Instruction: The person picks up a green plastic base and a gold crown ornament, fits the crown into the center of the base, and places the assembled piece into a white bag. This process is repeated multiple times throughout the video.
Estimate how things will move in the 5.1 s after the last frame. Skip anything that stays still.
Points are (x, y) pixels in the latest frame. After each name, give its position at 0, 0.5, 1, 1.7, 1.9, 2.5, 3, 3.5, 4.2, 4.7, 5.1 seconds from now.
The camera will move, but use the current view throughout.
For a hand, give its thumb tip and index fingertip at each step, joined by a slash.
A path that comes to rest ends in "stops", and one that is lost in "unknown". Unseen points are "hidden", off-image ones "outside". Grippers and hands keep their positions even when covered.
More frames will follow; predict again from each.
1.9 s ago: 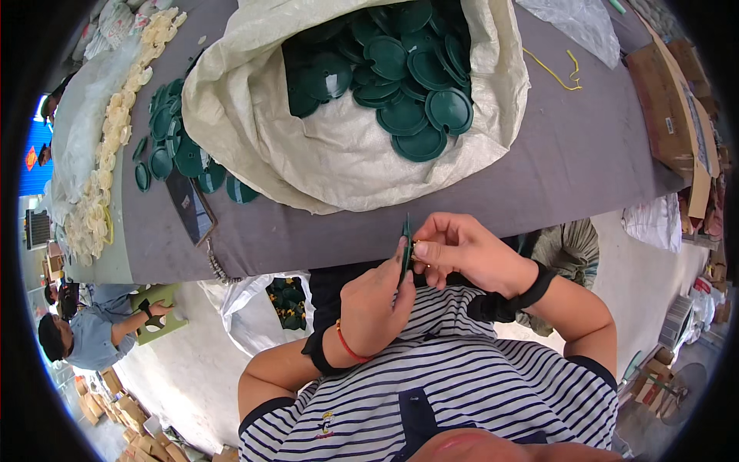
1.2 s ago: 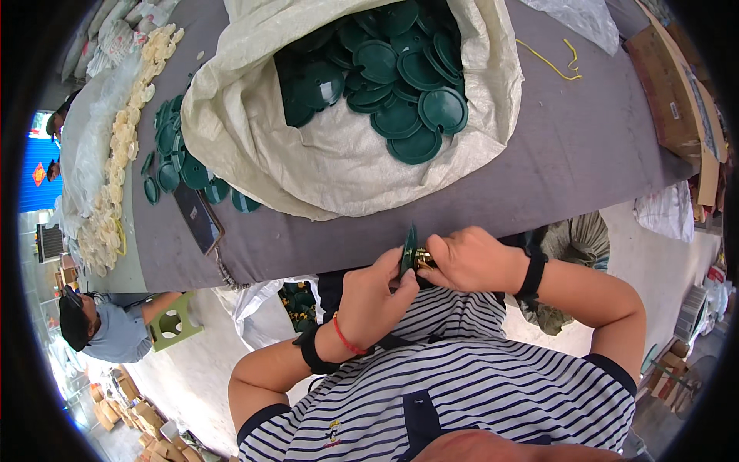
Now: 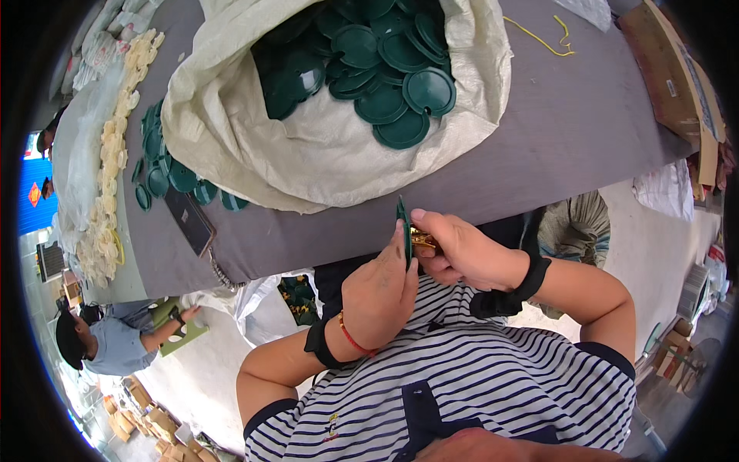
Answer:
green plastic base: (405, 232) (380, 283) (423, 262) (417, 232) (392, 246) (374, 250) (373, 247) (381, 283) (421, 295) (397, 320) (381, 313)
gold crown ornament: (423, 239) (401, 281) (442, 266) (430, 229) (404, 245) (390, 251) (391, 248) (395, 290) (442, 299) (407, 312) (394, 307)
white woven bag: (275, 306) (275, 306) (285, 333) (281, 327) (276, 336) (295, 328) (284, 310) stops
left hand: (415, 263)/(408, 224) (343, 211)/(404, 233) (287, 346)/(297, 338) (305, 343)/(310, 344) (285, 374)/(288, 378) (318, 261)/(306, 252) (273, 305)/(286, 301) (388, 310)/(380, 285) (431, 318)/(427, 296) (358, 245)/(421, 257) (362, 218)/(399, 241)
right hand: (419, 210)/(439, 253) (404, 306)/(425, 268) (431, 277)/(431, 253) (422, 240)/(424, 213) (395, 256)/(404, 231) (386, 259)/(389, 241) (387, 261)/(386, 241) (402, 300)/(412, 278) (447, 277)/(462, 315) (418, 335)/(436, 302) (406, 314)/(426, 287)

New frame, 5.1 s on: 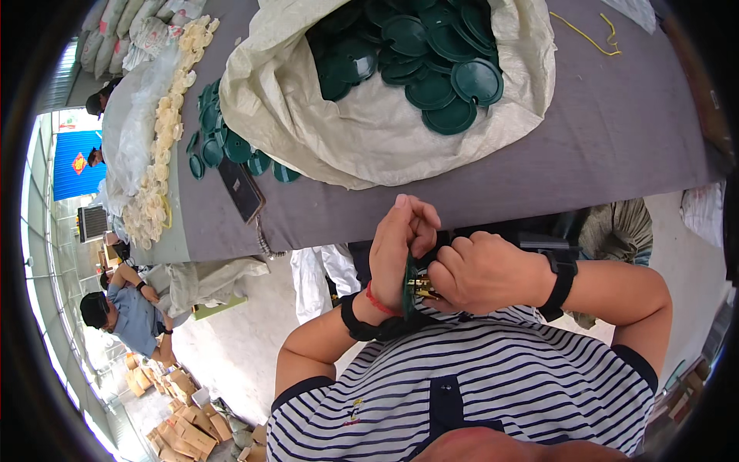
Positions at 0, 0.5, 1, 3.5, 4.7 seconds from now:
green plastic base: (409, 289) (394, 285) (388, 298) (363, 265) (403, 253)
gold crown ornament: (424, 286) (413, 281) (403, 288) (372, 248) (419, 251)
left hand: (401, 194)/(436, 221) (357, 244)/(415, 250) (389, 283)/(415, 271) (346, 209)/(357, 220) (413, 173)/(429, 205)
right hand: (435, 295)/(458, 271) (412, 302)/(437, 286) (412, 291)/(421, 299) unknown

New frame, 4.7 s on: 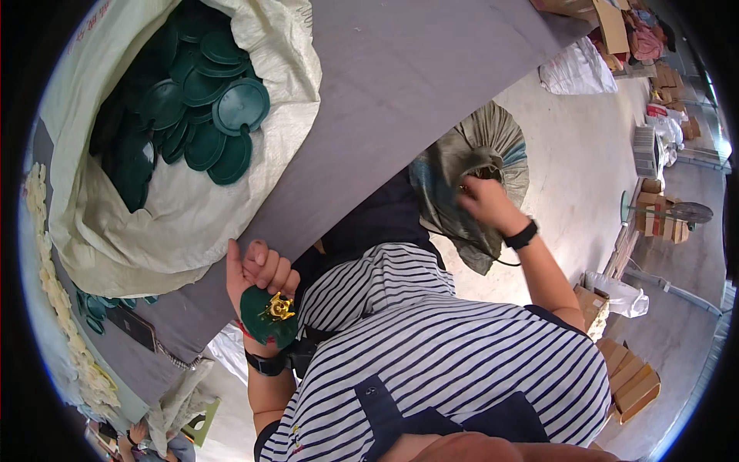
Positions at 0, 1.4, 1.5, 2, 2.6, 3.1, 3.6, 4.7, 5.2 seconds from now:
green plastic base: (267, 318) (254, 325) (262, 307) (263, 296) (260, 297) (244, 297) (242, 288) (249, 287) (256, 279)
gold crown ornament: (279, 307) (264, 313) (272, 296) (269, 285) (265, 285) (248, 286) (250, 280) (254, 279) (261, 270)
left hand: (232, 239)/(258, 263) (207, 255)/(236, 272) (211, 242)/(240, 258) (202, 244)/(234, 251) (198, 248)/(231, 253) (190, 255)/(212, 261) (194, 237)/(212, 246) (196, 234)/(215, 243) (200, 226)/(223, 232)
right hand: (469, 198)/(468, 190) (472, 179)/(465, 165) (429, 175)/(421, 161) (430, 161)/(432, 140) (499, 146)/(501, 139) (497, 146)/(505, 137) (520, 132)/(521, 114) unknown

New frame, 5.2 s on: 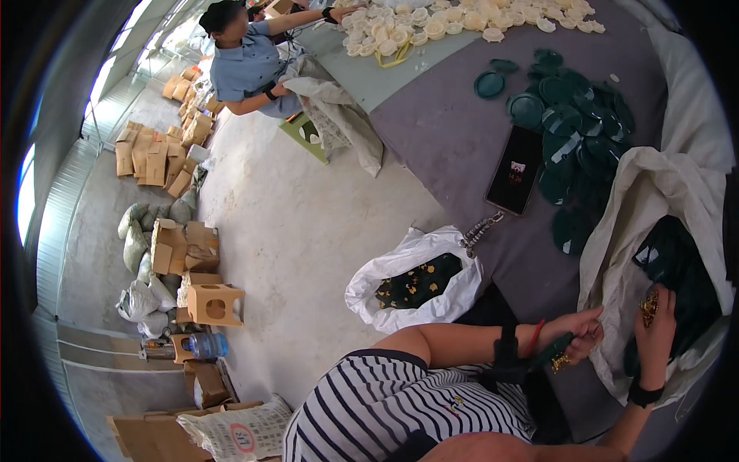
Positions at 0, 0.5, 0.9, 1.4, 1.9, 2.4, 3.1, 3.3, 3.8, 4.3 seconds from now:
green plastic base: (551, 351) (552, 351) (551, 351) (543, 364) stops
gold crown ornament: (560, 360) (559, 361) (558, 361) (550, 374) stops
left hand: (602, 305)/(600, 340) (603, 306)/(600, 342) (603, 306)/(600, 341) (606, 338)/(587, 361) (609, 334)/(595, 360) (609, 331)/(591, 357) (608, 330)/(592, 360) (607, 333)/(587, 362) (607, 344)/(590, 366) (607, 338)/(603, 354)
right hand: (650, 315)/(661, 287) (639, 312)/(654, 291) (653, 317)/(670, 301) (600, 349)/(619, 331) (589, 356)/(613, 331) (604, 355)/(619, 333) (605, 362)/(615, 336) (615, 364)/(623, 345) (615, 359)/(628, 336) (613, 370)/(629, 354)

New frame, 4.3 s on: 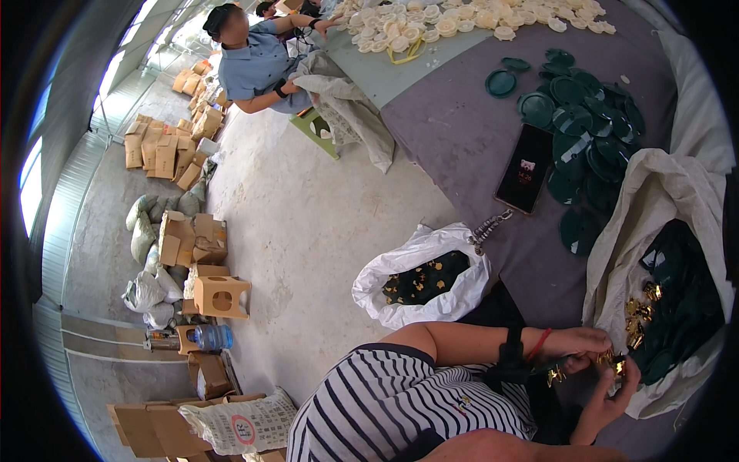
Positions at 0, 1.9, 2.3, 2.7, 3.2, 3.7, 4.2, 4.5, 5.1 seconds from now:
left hand: (611, 341)/(606, 357) (611, 354)/(607, 365) (610, 358)/(606, 365) (611, 352)/(611, 361) (610, 357)/(611, 361) (608, 363)/(611, 359) stops
right hand: (616, 374)/(632, 359) (619, 367)/(631, 355) (614, 372)/(629, 355) (618, 384)/(625, 366) (614, 382)/(618, 364) (619, 379)/(621, 365) (616, 373)/(620, 356) (628, 370)/(633, 353) (632, 351)/(643, 338)

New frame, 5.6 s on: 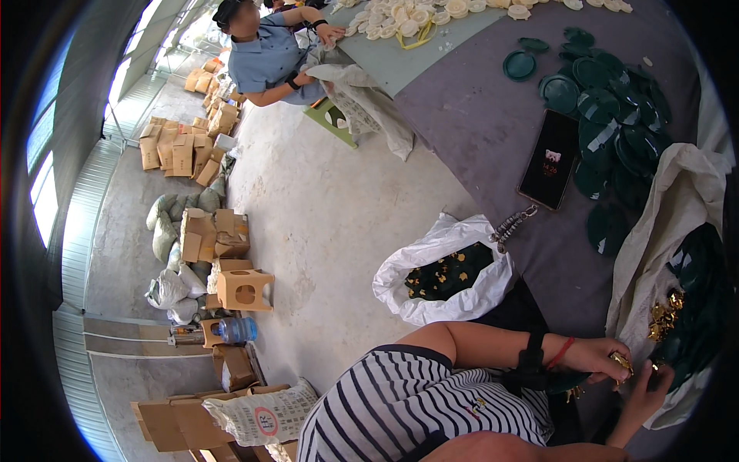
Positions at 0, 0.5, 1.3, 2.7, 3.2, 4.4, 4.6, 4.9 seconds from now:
small bunch of gold crowns: (621, 363) (628, 366) (623, 368) (617, 367) (617, 371) (621, 395) stops
left hand: (627, 375)/(625, 377) (633, 375)/(631, 375) (628, 385)/(632, 380) (623, 389)/(626, 384) (621, 391)/(624, 387) (635, 370)/(615, 393) stops
right hand: (653, 367)/(660, 367) (632, 386)/(637, 386) (618, 389)/(625, 392) (614, 377)/(633, 358) (616, 387)/(634, 364) (618, 391)/(638, 372) stops

